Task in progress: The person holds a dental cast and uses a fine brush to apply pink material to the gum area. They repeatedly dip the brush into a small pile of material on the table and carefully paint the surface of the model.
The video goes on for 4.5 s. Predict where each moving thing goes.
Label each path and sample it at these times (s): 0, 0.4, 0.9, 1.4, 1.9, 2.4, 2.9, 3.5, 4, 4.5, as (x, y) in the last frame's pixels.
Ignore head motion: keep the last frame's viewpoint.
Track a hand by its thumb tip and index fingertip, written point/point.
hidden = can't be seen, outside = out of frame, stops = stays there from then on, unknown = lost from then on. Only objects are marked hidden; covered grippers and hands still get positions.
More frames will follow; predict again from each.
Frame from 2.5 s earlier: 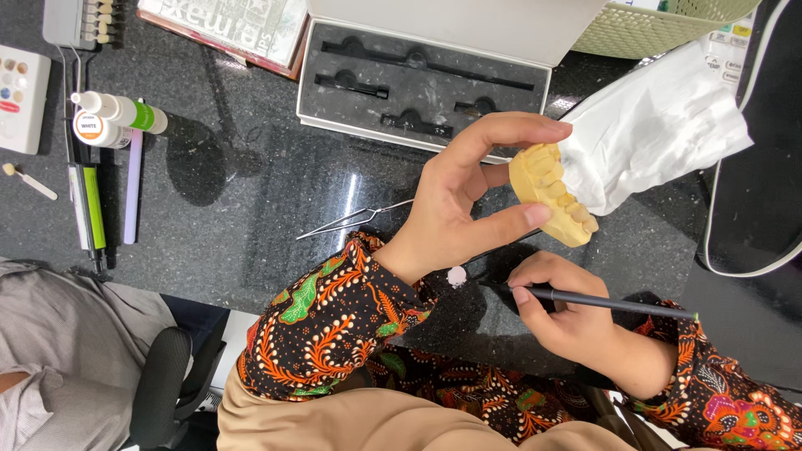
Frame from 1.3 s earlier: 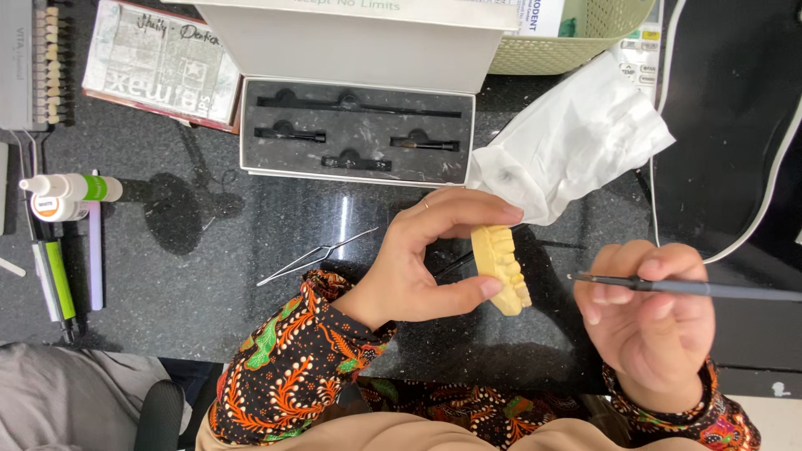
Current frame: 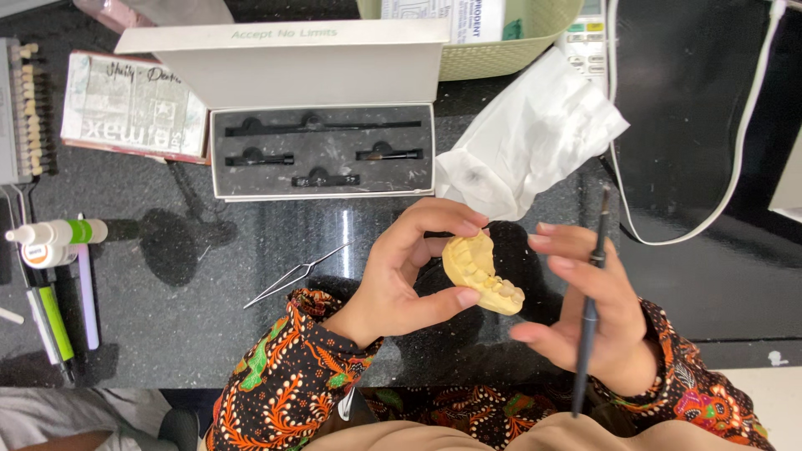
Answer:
thick dark grey brush: (591, 301) (569, 308) (569, 310) (571, 312) (572, 311) (575, 314) (589, 317) (586, 314) (610, 317) (578, 314)
left hand: (473, 292)/(468, 236) (479, 297)/(472, 238) (483, 300)/(471, 241) (483, 305)/(469, 245) (483, 315)/(470, 254) (485, 310)/(477, 250) (486, 310)/(487, 251) (490, 307)/(484, 253) (484, 308)/(479, 254) (482, 308)/(473, 251)
right hand: (513, 330)/(561, 259) (490, 317)/(526, 272) (493, 314)/(521, 276) (497, 314)/(524, 270) (496, 319)/(530, 284) (502, 317)/(528, 278) (527, 299)/(519, 288) (522, 295)/(521, 285) (547, 309)/(520, 274) (497, 327)/(533, 285)

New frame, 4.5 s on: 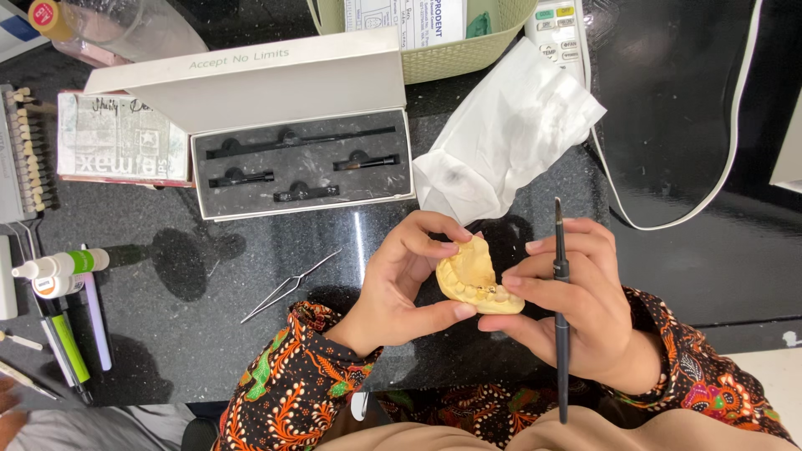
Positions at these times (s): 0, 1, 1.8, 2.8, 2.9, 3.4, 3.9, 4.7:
yellow dental cast: (475, 276) (485, 251) (484, 250) (487, 260) (487, 260) (490, 262) (497, 267) (501, 270)
thick dark grey brush: (561, 311) (568, 291) (556, 279) (557, 285) (558, 284) (563, 285) (575, 289) (583, 294)
small ivory dental crown piece: (500, 296) (503, 260) (483, 258) (478, 255) (478, 255) (474, 254) (465, 266) (461, 273)
left hand: (467, 310)/(451, 254) (483, 293)/(454, 241) (466, 268)/(472, 251) (466, 268)/(474, 253) (466, 268)/(474, 253) (463, 267)/(473, 252) (455, 273)/(471, 260) (452, 280)/(467, 273)
right hand: (484, 328)/(513, 284) (509, 280)/(508, 242) (502, 264)/(486, 232) (499, 265)/(482, 235) (500, 264)/(482, 234) (504, 266)/(486, 236) (522, 278)/(499, 248) (532, 288)/(509, 251)

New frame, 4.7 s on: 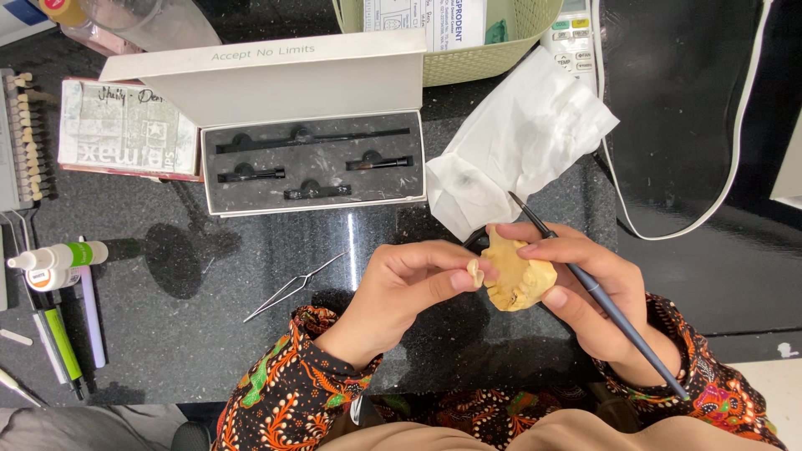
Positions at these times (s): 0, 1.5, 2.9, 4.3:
yellow dental cast: (516, 271) (501, 278) (403, 186) (448, 221)
thick dark grey brush: (599, 296) (611, 240) (523, 223) (516, 196)
small ivory dental crown piece: (475, 272) (477, 303) (388, 197) (431, 237)
left hand: (466, 279)/(481, 273) (470, 302)/(483, 304) (379, 201)/(386, 196) (423, 238)/(442, 242)
right hand: (547, 289)/(525, 252) (578, 207)/(579, 175) (518, 270)/(509, 266) (524, 247)/(498, 227)

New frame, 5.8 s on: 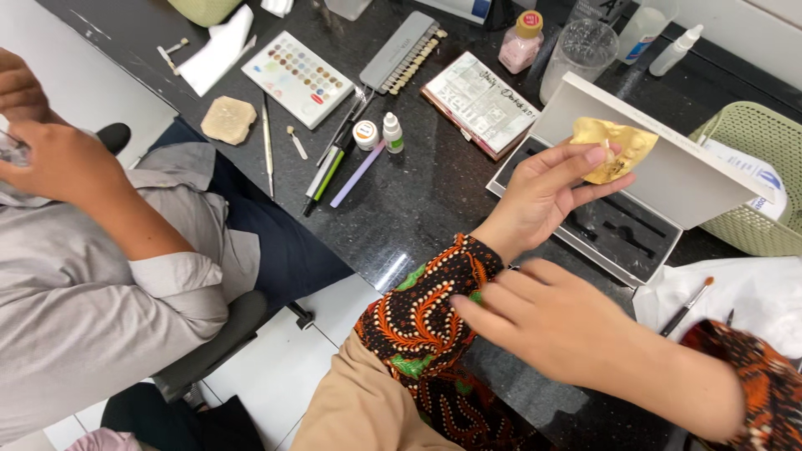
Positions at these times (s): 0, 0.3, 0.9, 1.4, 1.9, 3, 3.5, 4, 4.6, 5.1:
yellow dental cast: (615, 148) (622, 156) (628, 167) (532, 111) (524, 109) (489, 84) (508, 73) (501, 93) (490, 123) (438, 97)
small ivory dental crown piece: (608, 150) (616, 156) (619, 164) hidden hidden hidden hidden hidden hidden hidden
left hand: (592, 156)/(609, 159) (593, 160)/(608, 163) (595, 166)/(610, 168) (515, 130)/(533, 121) (514, 114)/(524, 109) (479, 87)/(491, 86) (493, 76)/(503, 67) (168, 126)/(163, 137) (39, 134)/(44, 155) (49, 131)/(61, 154)
right hand: (506, 333)/(469, 298) (451, 348)/(407, 317) (453, 358)/(400, 325) (538, 184)/(517, 162) outside outside outside (390, 147)/(371, 122) (232, 69)/(228, 69) (246, 65)/(251, 69)

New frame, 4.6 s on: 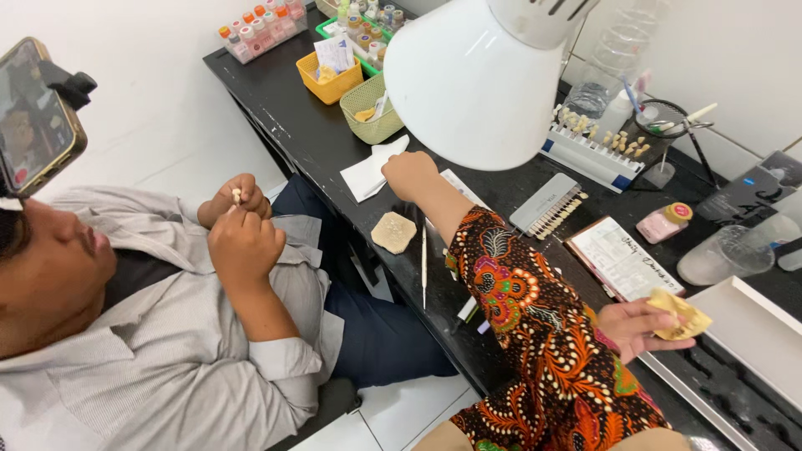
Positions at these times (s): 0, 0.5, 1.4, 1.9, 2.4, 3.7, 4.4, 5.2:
yellow dental cast: (678, 314) (642, 285) (652, 299) (642, 296) outside outside outside outside
silver scalpel: hidden hidden (382, 170) (744, 416) outside outside outside outside
left hand: (267, 210)/(261, 226) (263, 203)/(262, 223) (276, 205)/(275, 217) (618, 294)/(632, 295) outside outside outside outside
right hand: (401, 179)/(395, 177) (391, 167)/(391, 170) (384, 166)/(378, 164) (690, 424)/(667, 411) outside outside outside outside

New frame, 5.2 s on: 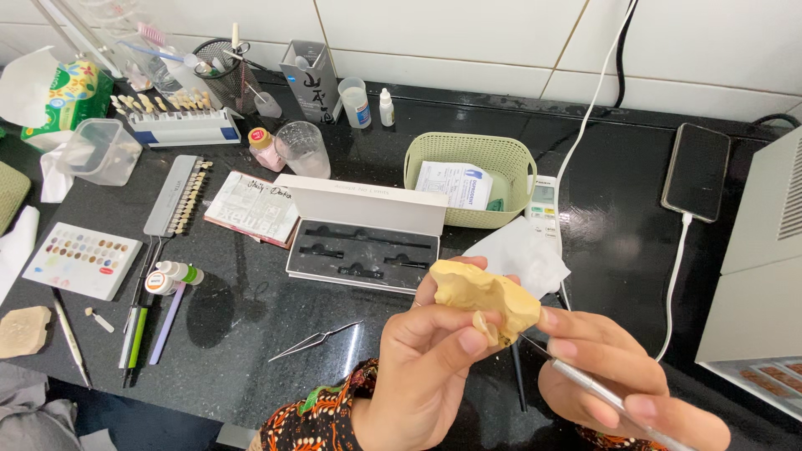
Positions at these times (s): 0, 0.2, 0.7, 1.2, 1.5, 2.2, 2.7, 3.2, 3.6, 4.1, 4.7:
yellow dental cast: (486, 298) (489, 300) (510, 305) (514, 304) (513, 306) (519, 321) stops
silver scalpel: (601, 393) (616, 399) (663, 288) (647, 284) (644, 291) (638, 296) (638, 287) stops
small ivory dental crown piece: (482, 327) (484, 325) (504, 320) (510, 321) (511, 324) (524, 348) (519, 333) stops
left hand: (478, 335)/(492, 330) (478, 329)/(493, 324) (490, 316)/(503, 329) (499, 321)/(512, 329) (499, 325)/(510, 331) (521, 360)/(521, 347) (506, 331)/(523, 340) (506, 334)/(515, 344) (507, 335)/(518, 343) stops
right hand: (585, 389)/(639, 380) (587, 366)/(645, 371) (634, 298)/(628, 297) (637, 287)/(614, 308) (632, 300)/(607, 310) (627, 305)/(607, 316) (624, 291)/(605, 306) (637, 309)/(609, 312) (635, 303)/(607, 307) (626, 294)/(605, 307) (625, 291)/(603, 305)

